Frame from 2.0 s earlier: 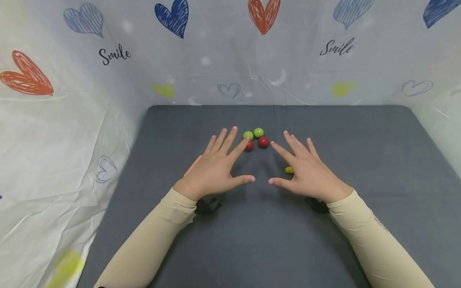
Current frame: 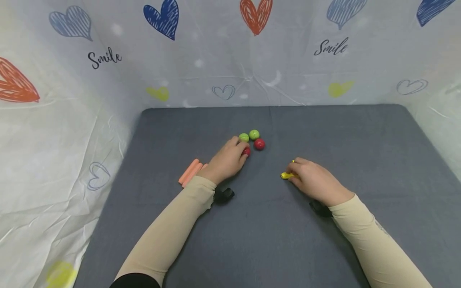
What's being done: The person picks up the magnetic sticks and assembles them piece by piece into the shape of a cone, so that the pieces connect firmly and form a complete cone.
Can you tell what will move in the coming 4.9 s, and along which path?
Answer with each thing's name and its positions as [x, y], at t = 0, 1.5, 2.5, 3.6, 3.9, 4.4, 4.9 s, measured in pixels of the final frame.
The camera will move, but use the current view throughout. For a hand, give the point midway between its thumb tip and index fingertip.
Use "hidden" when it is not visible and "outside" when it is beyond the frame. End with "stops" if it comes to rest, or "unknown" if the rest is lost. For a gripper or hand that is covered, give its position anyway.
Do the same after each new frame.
red magnetic ball: [246, 151] [255, 180] [259, 191] [267, 189] stops
curved yellow magnetic stick: [287, 175] [270, 180] [264, 178] [259, 188] stops
curved yellow magnetic stick: hidden [300, 169] [300, 169] [293, 166] [296, 167] [291, 170] [281, 174]
left hand: [247, 152] [256, 184] [257, 191] stops
right hand: [287, 179] [264, 183] [260, 182] [290, 164] [298, 168] [288, 174] [276, 170]

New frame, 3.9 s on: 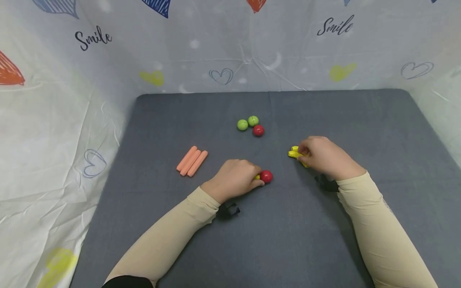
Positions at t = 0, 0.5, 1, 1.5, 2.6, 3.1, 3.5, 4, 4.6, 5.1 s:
red magnetic ball: [259, 130] [259, 130] [259, 130] [259, 130] [259, 130] [259, 130] [259, 130] [262, 136] [270, 163] [271, 169]
curved yellow magnetic stick: [258, 177] [258, 177] [258, 177] [257, 178] [239, 162] stops
curved yellow magnetic stick: [296, 155] [290, 158] [280, 162] [278, 164] [267, 178] [269, 175] [268, 177] [268, 178] [266, 177] [263, 182]
right hand: [298, 156] [288, 162] [275, 158] [273, 157] [269, 170] [267, 151] [259, 131] [260, 137] [270, 166] [273, 173]

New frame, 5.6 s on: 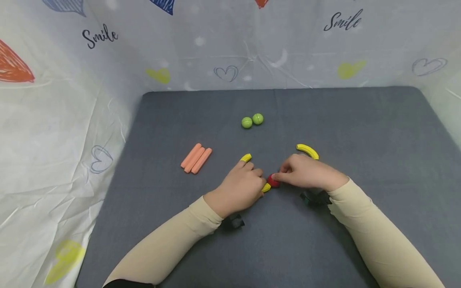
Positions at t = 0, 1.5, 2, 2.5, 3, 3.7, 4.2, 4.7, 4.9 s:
green magnetic ball: [258, 119] [258, 119] [258, 119] [258, 119] [258, 119] [259, 128] [263, 151] stops
curved yellow magnetic stick: [266, 188] [267, 187] [265, 187] [261, 188] [260, 187] [259, 188] [260, 188] [260, 187] [256, 186]
curved yellow magnetic stick: [308, 150] [286, 162] [281, 164] [274, 167] stops
right hand: [281, 180] [284, 158] [279, 162] [269, 163] [266, 136] [256, 129] [259, 153] stops

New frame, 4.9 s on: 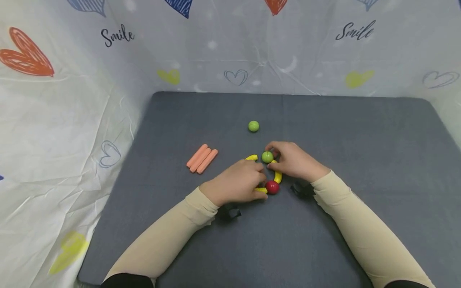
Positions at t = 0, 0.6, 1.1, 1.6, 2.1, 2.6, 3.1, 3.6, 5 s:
red magnetic ball: hidden [241, 179] [238, 183] [237, 184] [243, 199] [246, 201] [245, 199] [240, 196] [242, 180]
red magnetic ball: [272, 187] [270, 191] [269, 193] [269, 194] [275, 191] [275, 187] [275, 188] [273, 193] [269, 199]
green magnetic ball: [267, 157] [263, 161] [260, 163] [260, 163] [251, 168] [249, 171] [251, 170] hidden [270, 167]
curved yellow magnetic stick: [251, 158] [250, 162] [244, 168] [243, 168] [239, 180] [239, 185] [239, 183] [238, 181] [253, 167]
curved yellow magnetic stick: [261, 190] [251, 193] [251, 197] [250, 198] [261, 204] [266, 203] [263, 203] [257, 204] [251, 196]
curved yellow magnetic stick: [278, 174] [275, 178] [273, 179] [270, 174] [266, 172] [263, 170] [264, 170] hidden [279, 186]
straight pink magnetic stick: [207, 161] [207, 161] [216, 158] [224, 155] [247, 148] [255, 154] [251, 160] [256, 161] [270, 161]
straight pink magnetic stick: [200, 160] [200, 160] [200, 160] [200, 160] [200, 160] [200, 160] [200, 160] [200, 160] [243, 154]
left hand: [261, 189] [249, 165] [215, 158] [219, 159] [248, 151] [255, 159] [252, 163] [258, 164] [242, 160]
right hand: [265, 160] [262, 163] [258, 166] [267, 178] [264, 175] [261, 173] [262, 172] [254, 167] [267, 169]

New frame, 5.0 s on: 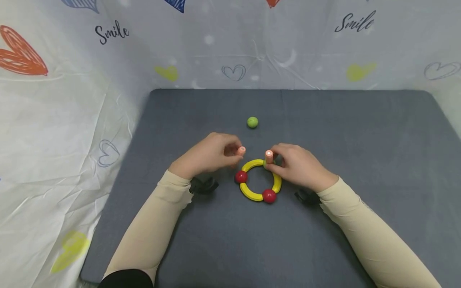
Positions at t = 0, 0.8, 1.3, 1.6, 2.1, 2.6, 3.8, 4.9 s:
red magnetic ball: [241, 177] [242, 176] [240, 169] [242, 159] [244, 158] [247, 154] stops
red magnetic ball: [269, 196] [268, 196] [258, 195] [243, 189] [232, 185] [230, 177] stops
green magnetic ball: [269, 164] [268, 165] [271, 167] [271, 171] [264, 180] stops
curved yellow magnetic stick: [251, 164] [252, 164] [253, 161] [254, 159] [253, 161] [254, 158] [262, 168] [254, 174]
curved yellow magnetic stick: [250, 194] [249, 194] [240, 187] [235, 174] [230, 168] [232, 161] [242, 154] hidden
curved yellow magnetic stick: [278, 182] [277, 182] [272, 186] [261, 189] [249, 191] [246, 187] stops
straight pink magnetic stick: [269, 158] [268, 159] [269, 159] [268, 162] [262, 169] stops
straight pink magnetic stick: [241, 151] [243, 165] [243, 157] [246, 149] [247, 149] [251, 145] stops
straight pink magnetic stick: [195, 151] [195, 151] [195, 151] [195, 151] [205, 149] [215, 147] [234, 163] [235, 166]
left hand: [241, 158] [239, 176] [237, 171] [237, 159] [202, 147] [215, 151] [234, 168] [234, 174]
right hand: [266, 166] [265, 167] [266, 170] [264, 176] [263, 184] [263, 183] [271, 157] [251, 126]

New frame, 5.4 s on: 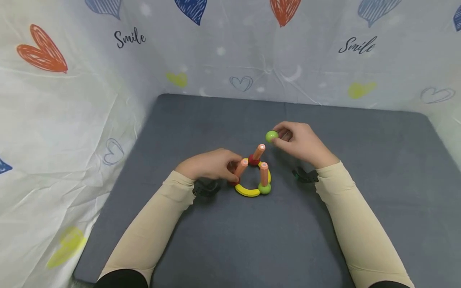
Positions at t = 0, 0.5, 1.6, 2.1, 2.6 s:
green magnetic ball: [272, 137] [264, 142] [249, 153] stops
left hand: [237, 179] [236, 179] [242, 172] [251, 152] [248, 157]
right hand: [269, 137] [264, 143] [248, 155] [250, 156] [260, 169]

